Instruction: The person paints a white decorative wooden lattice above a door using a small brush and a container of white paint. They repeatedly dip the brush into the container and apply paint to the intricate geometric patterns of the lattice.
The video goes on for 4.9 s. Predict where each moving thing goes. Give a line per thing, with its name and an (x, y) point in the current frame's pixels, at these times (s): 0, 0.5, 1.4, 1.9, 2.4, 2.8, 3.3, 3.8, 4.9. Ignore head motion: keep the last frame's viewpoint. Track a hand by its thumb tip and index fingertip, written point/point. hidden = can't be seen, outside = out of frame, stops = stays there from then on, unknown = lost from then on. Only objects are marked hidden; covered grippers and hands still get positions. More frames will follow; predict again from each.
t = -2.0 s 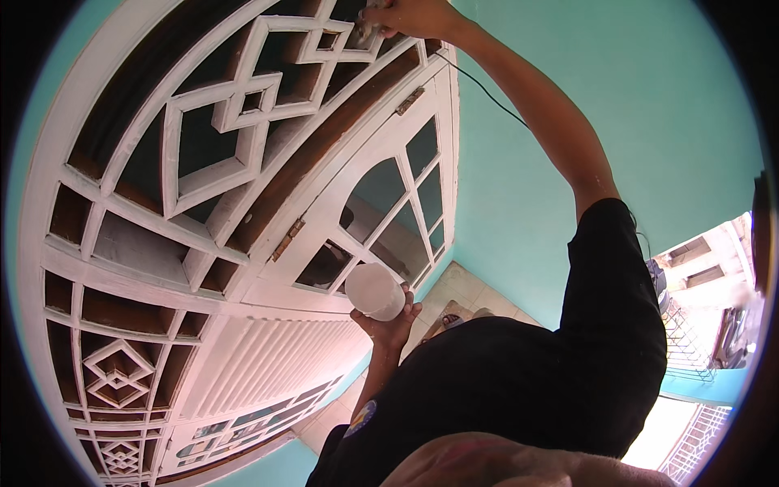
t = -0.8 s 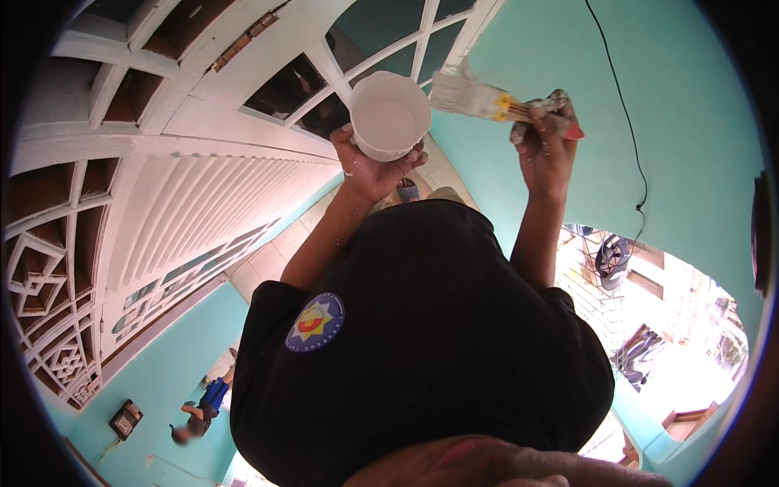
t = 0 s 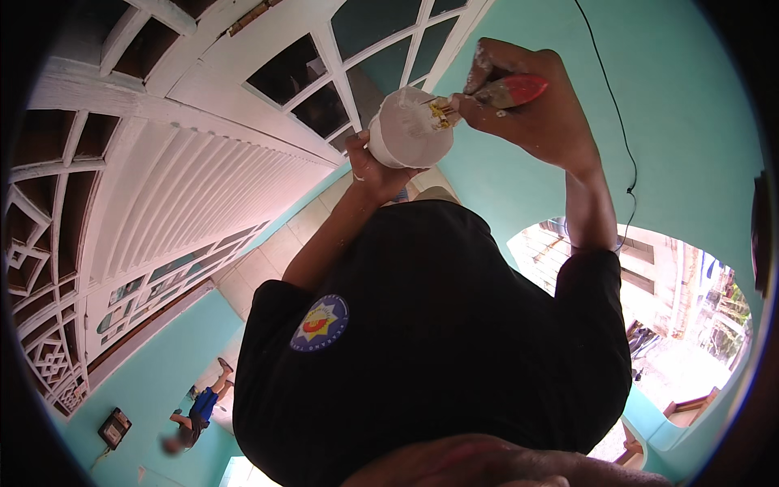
paintbrush with red-tipped handle: (469, 105) (403, 138) (471, 97) (494, 76) hidden hidden hidden hidden hidden
white plastic paint cup: (410, 129) (398, 158) (359, 131) (372, 112) (376, 112) (385, 119) (371, 118) (359, 123) (359, 115)
left hand: (361, 125)/(411, 109) (355, 159)/(398, 137) (342, 136)/(378, 121) (341, 119)/(393, 104) (346, 120)/(397, 100) (355, 127)/(398, 107) (337, 126)/(383, 102) (330, 132)/(376, 111) (324, 119)/(386, 103)
right hand: (463, 105)/(480, 91) (394, 154)/(406, 128) (471, 91)/(493, 94) (500, 69)/(516, 77) unknown

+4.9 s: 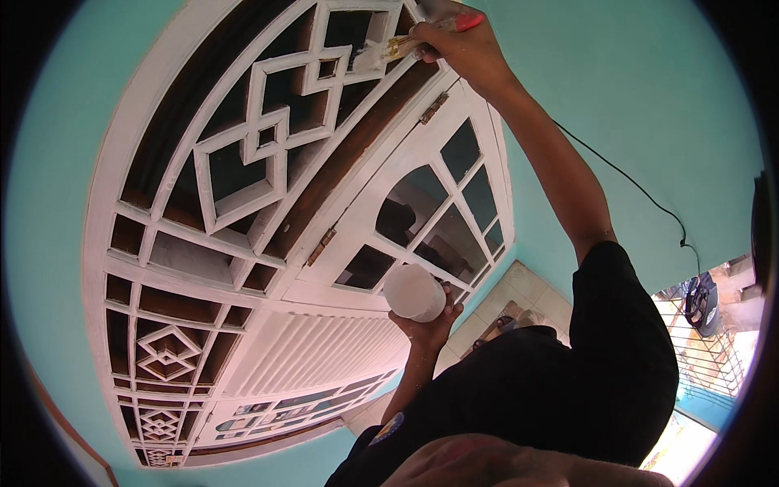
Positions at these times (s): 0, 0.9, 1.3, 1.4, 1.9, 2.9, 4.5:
paintbrush with red-tipped handle: (416, 40) (419, 41) (425, 62) (447, 40) (380, 15) (382, 26) (467, 147)
white plastic paint cup: (414, 293) (409, 300) (409, 299) (407, 301) (408, 298) (414, 303) (435, 298)
left hand: (390, 301)/(432, 279) (391, 309)/(425, 287) (389, 311)/(424, 286) (387, 314)/(423, 287) (384, 314)/(419, 283) (388, 315)/(420, 289) (409, 304)/(439, 286)
right hand: (405, 29)/(419, 35) (412, 47)/(427, 38) (431, 59)/(441, 52) (430, 55)/(440, 47) (395, 15)/(367, 9) (390, 9)/(379, 11) (461, 136)/(489, 130)

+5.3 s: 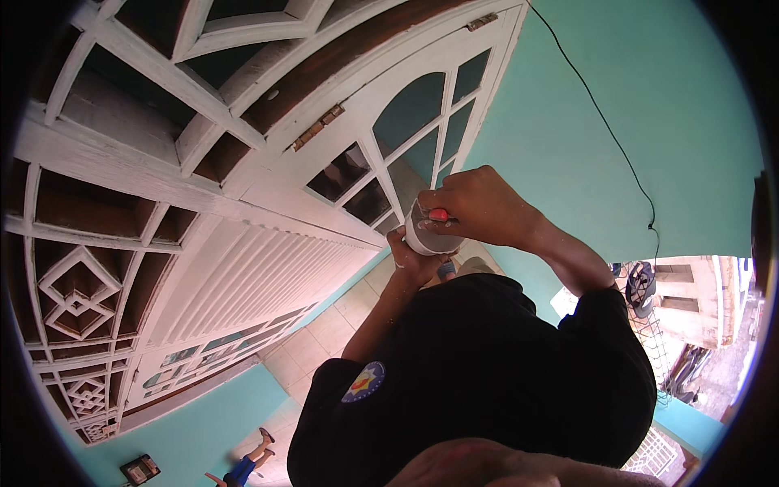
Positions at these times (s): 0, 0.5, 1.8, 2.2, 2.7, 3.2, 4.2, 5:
paintbrush with red-tipped handle: (431, 219) (441, 201) (496, 172) (485, 170) (463, 177) (459, 180) (491, 177) outside
white plastic paint cup: (428, 231) (429, 212) (435, 215) (427, 216) (413, 221) (411, 228) (427, 197) (426, 201)
left hand: (400, 222)/(435, 209) (403, 208)/(435, 194) (394, 212)/(424, 203) (397, 220)/(419, 205) (420, 225)/(417, 211) (372, 224)/(403, 209) (398, 207)/(430, 192) (394, 217)/(428, 197)
right hand: (430, 224)/(435, 207) (435, 214)/(449, 193) (500, 166)/(510, 166) (485, 171)/(499, 167) (457, 185)/(459, 173) (452, 187)/(463, 175) (484, 181)/(490, 186) outside

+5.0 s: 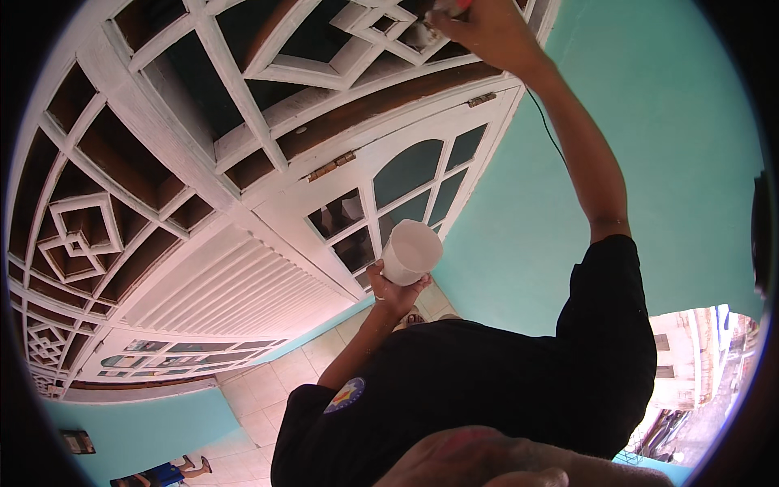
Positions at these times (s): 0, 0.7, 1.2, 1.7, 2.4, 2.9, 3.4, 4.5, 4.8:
paintbrush with red-tipped handle: (436, 19) (473, 38) (461, 36) (467, 39) (467, 50) (461, 35) (455, 28) (461, 35) (448, 37)
white plastic paint cup: (411, 252) (407, 258) (406, 260) (408, 260) (411, 263) (419, 265) (409, 266) (400, 265) (393, 264)
right hand: (445, 11)/(467, 13) (469, 39)/(469, 26) (463, 37)/(460, 29) (482, 45)/(479, 32) (482, 60)/(462, 45) (474, 39)/(465, 29) (461, 34)/(473, 20) (472, 35)/(485, 36) (450, 49)/(452, 39)

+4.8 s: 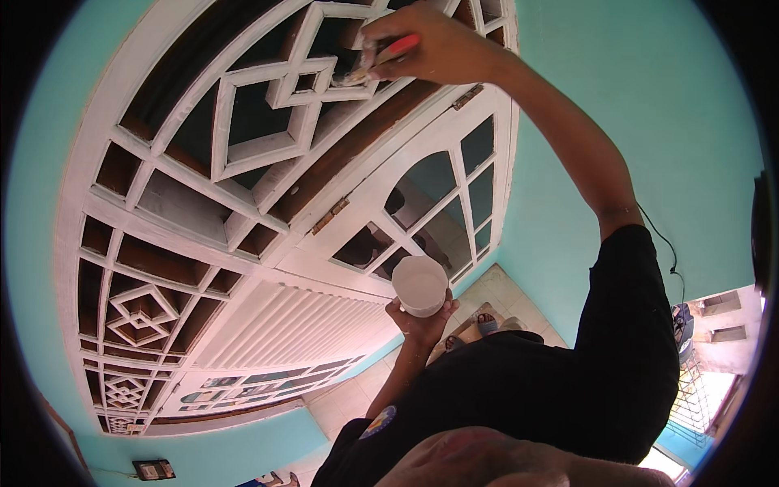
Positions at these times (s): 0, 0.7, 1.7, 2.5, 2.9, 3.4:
paintbrush with red-tipped handle: (371, 63) (420, 46) (456, 280) (479, 260) (486, 245) (490, 232)
white plastic paint cup: (420, 286) (415, 287) (463, 289) (453, 277) stops
left hand: (395, 295)/(429, 273) (393, 296)/(422, 275) (434, 287)/(468, 265) (426, 282)/(454, 264) (434, 287)/(452, 272) (419, 284)/(451, 266)
right hand: (378, 75)/(377, 62) (414, 40)/(415, 34) (457, 289)/(456, 273) (476, 261)/(488, 248) (480, 250)/(496, 238) (490, 227)/(502, 222)

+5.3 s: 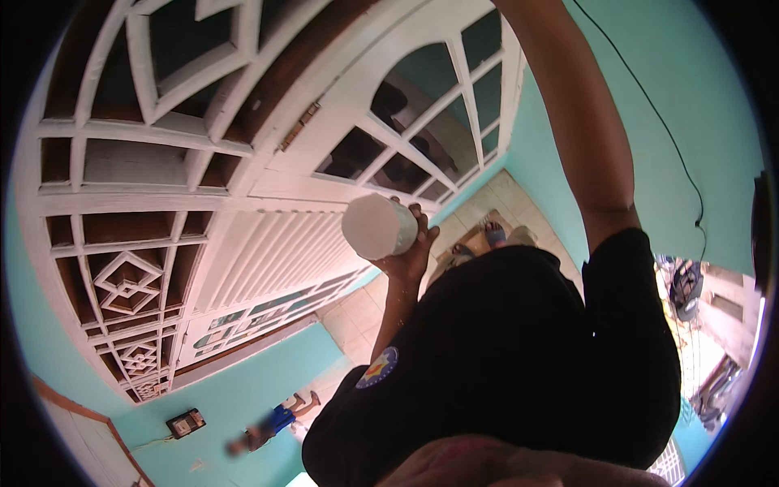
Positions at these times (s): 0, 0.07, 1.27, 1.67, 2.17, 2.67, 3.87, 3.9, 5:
left hand: (357, 241)/(396, 202) (361, 235)/(402, 201) (361, 240)/(399, 204) (366, 239)/(398, 207) (365, 245)/(388, 217) (379, 236)/(396, 211) (375, 245)/(399, 208) (373, 245)/(398, 208) (361, 237)/(393, 208)

